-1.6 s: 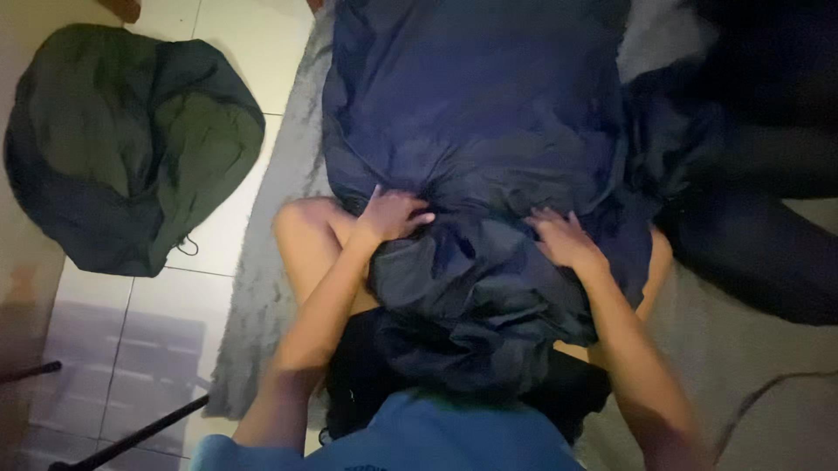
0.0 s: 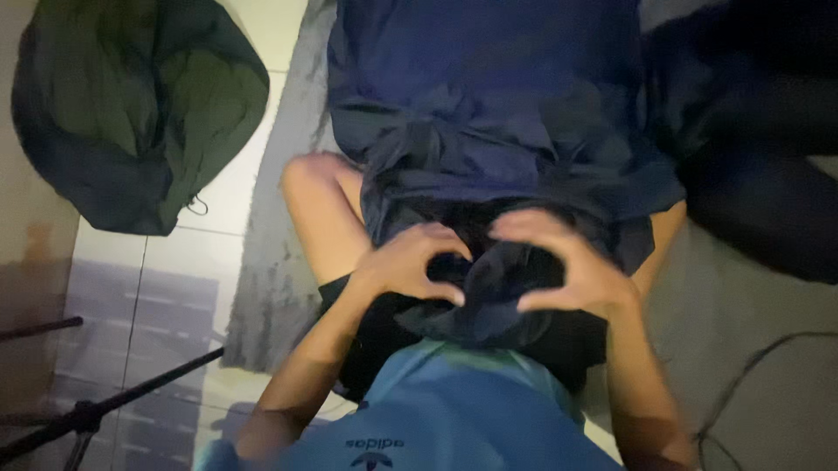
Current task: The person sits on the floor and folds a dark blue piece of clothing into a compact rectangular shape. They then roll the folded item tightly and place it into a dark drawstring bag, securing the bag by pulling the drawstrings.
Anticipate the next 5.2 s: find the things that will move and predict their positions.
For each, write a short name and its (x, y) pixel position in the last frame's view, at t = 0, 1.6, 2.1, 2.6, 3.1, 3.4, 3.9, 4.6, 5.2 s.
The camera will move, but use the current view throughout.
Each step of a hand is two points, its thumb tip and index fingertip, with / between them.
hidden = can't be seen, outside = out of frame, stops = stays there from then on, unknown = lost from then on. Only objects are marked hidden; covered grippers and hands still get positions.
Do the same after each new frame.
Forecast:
dark blue garment: (487, 137) (440, 83) (461, 73) (484, 62) (487, 52) (486, 50) (498, 50) (496, 46) (498, 62)
right hand: (510, 295)/(500, 230) (789, 250)/(784, 233) unknown

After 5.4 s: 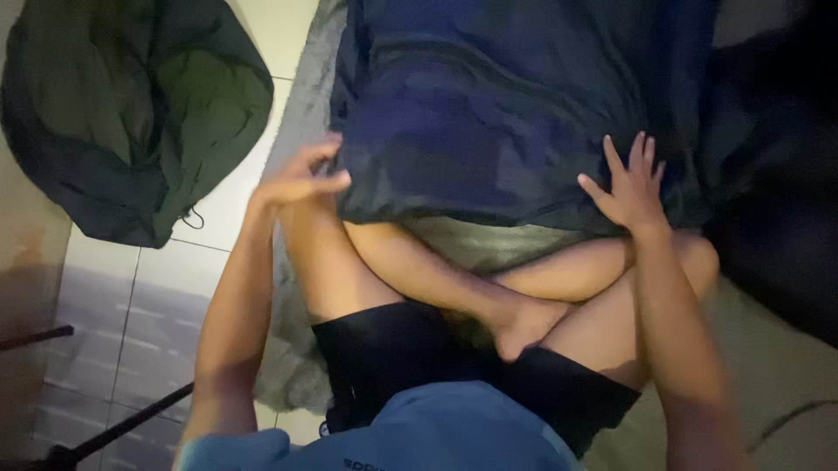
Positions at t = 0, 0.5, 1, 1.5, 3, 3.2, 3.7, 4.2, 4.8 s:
dark blue garment: (521, 98) (507, 102) (510, 107) (511, 106) (509, 117) (504, 113) (502, 119) (508, 110) (509, 113)
left hand: (369, 175)/(359, 158) (321, 161)/(307, 126) (348, 176)/(328, 133) (367, 219)/(372, 200) (330, 237)/(312, 255) (291, 244)/(287, 260) (327, 244)/(349, 214) (295, 209)/(321, 193) (279, 224)/(298, 225)
right hand: (578, 181)/(603, 139) (561, 183)/(579, 144) (582, 194)/(603, 163) (388, 173)/(373, 173) (344, 175)/(350, 154) (337, 190)/(333, 172) (604, 229)/(608, 173) (560, 242)/(568, 164) (669, 222)/(678, 242)

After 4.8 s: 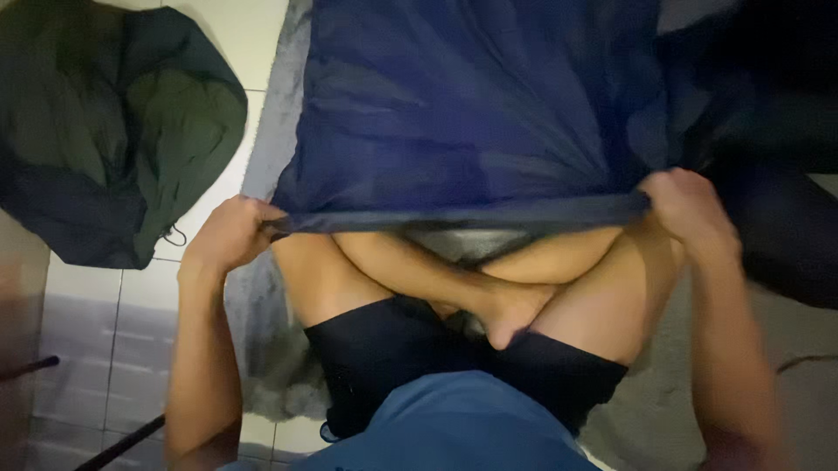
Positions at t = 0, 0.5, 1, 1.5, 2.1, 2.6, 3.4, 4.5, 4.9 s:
dark blue garment: (478, 105) (487, 142) (492, 169) (483, 177) (490, 175) (490, 166) (491, 172) (487, 192) (485, 181)
left hand: (264, 232)/(284, 232) (281, 294)/(296, 270) (366, 262)/(355, 204) (386, 140)/(357, 105) (473, 101)/(449, 54) (426, 65)/(408, 17) (409, 89)/(379, 39) (394, 182)/(382, 148) (374, 220)/(368, 197)
right hand: (641, 196)/(652, 214) (633, 263)/(597, 247) (596, 315)/(566, 228) (543, 132)/(563, 84) (482, 102)/(497, 52) (527, 58)/(545, 8) (527, 88)/(547, 47) (528, 210)/(526, 174) (538, 241)/(536, 216)

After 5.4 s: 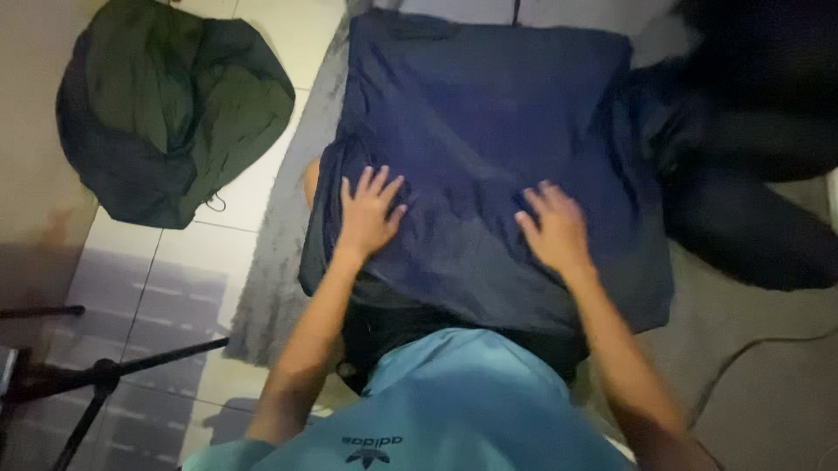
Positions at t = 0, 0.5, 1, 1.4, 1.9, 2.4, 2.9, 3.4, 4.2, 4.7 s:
dark blue garment: (491, 170) (484, 172) (486, 148) (484, 148) (487, 97) (497, 94) stops
left hand: (410, 210)/(406, 178) (407, 323)/(430, 259) (339, 227)/(346, 211) (316, 254)/(330, 232) (336, 11)/(324, 7) (363, 119)/(358, 101) (392, 102)/(366, 76) (389, 66)/(372, 35) (402, 131)/(379, 105) (432, 149)/(409, 112)
right hand: (520, 216)/(525, 193) (498, 298)/(499, 252) (590, 248)/(586, 233) (607, 268)/(596, 248) (633, 53)/(640, 47) (561, 116)/(579, 83) (561, 110)/(586, 85) (562, 73)/(579, 47) (519, 140)/(524, 105) (509, 148)/(520, 115)

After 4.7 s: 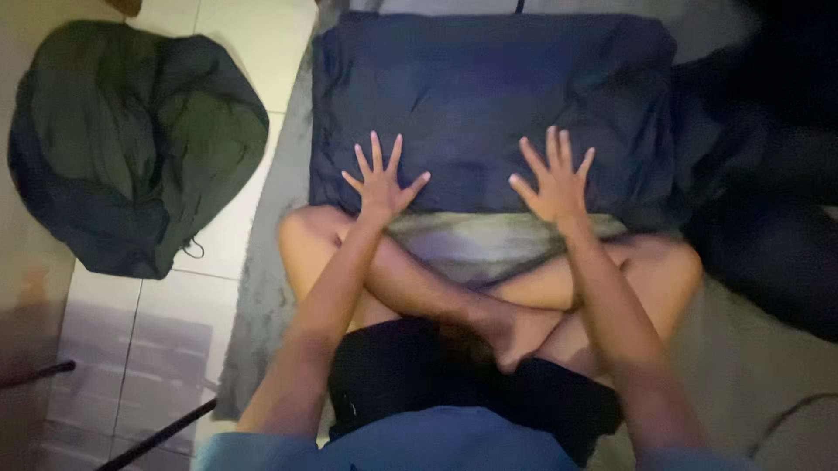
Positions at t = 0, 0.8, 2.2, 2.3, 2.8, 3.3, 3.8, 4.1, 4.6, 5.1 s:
left hand: (428, 184)/(400, 143) (422, 130)/(376, 77) (416, 130)/(373, 79) (416, 132)/(373, 80) (416, 133)/(374, 78) (417, 132)/(375, 78) (435, 173)/(398, 133) (419, 165)/(377, 134) (429, 175)/(389, 144) (429, 177)/(382, 144)
right hand: (515, 182)/(527, 143) (598, 96)/(617, 64) (553, 95)/(578, 52) (515, 138)/(528, 90) (528, 146)/(543, 104) (617, 142)/(644, 113) (551, 173)/(574, 138) (544, 174)/(558, 145) (539, 177)/(560, 148) (554, 174)/(586, 152)

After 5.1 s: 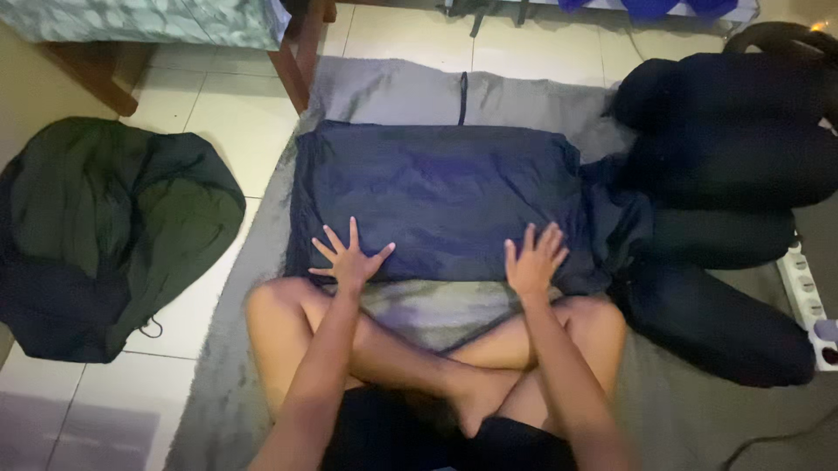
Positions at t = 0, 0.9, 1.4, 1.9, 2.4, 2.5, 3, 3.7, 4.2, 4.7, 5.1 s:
dark blue garment: (440, 204) (438, 206) (436, 205) (438, 200) (440, 200) (441, 198) (498, 176) (436, 190) (427, 187) stops
left hand: (394, 248)/(351, 221) (400, 249)/(355, 214) (406, 248)/(384, 212) (407, 247)/(384, 208) (342, 224)/(300, 219) (328, 218)/(293, 221) (363, 223)/(339, 207) (372, 196)/(373, 201) (392, 212)/(388, 184) (430, 244)/(396, 195) (423, 224)/(397, 190)
right hand: (502, 245)/(526, 226) (502, 249)/(533, 235) (513, 240)/(541, 231) (529, 230)/(540, 250) (552, 225)/(567, 242) (552, 224)/(567, 240) (632, 191)/(651, 176) (400, 258)/(378, 232) (440, 226)/(447, 191) (428, 234)/(446, 194) (434, 223)/(445, 191)

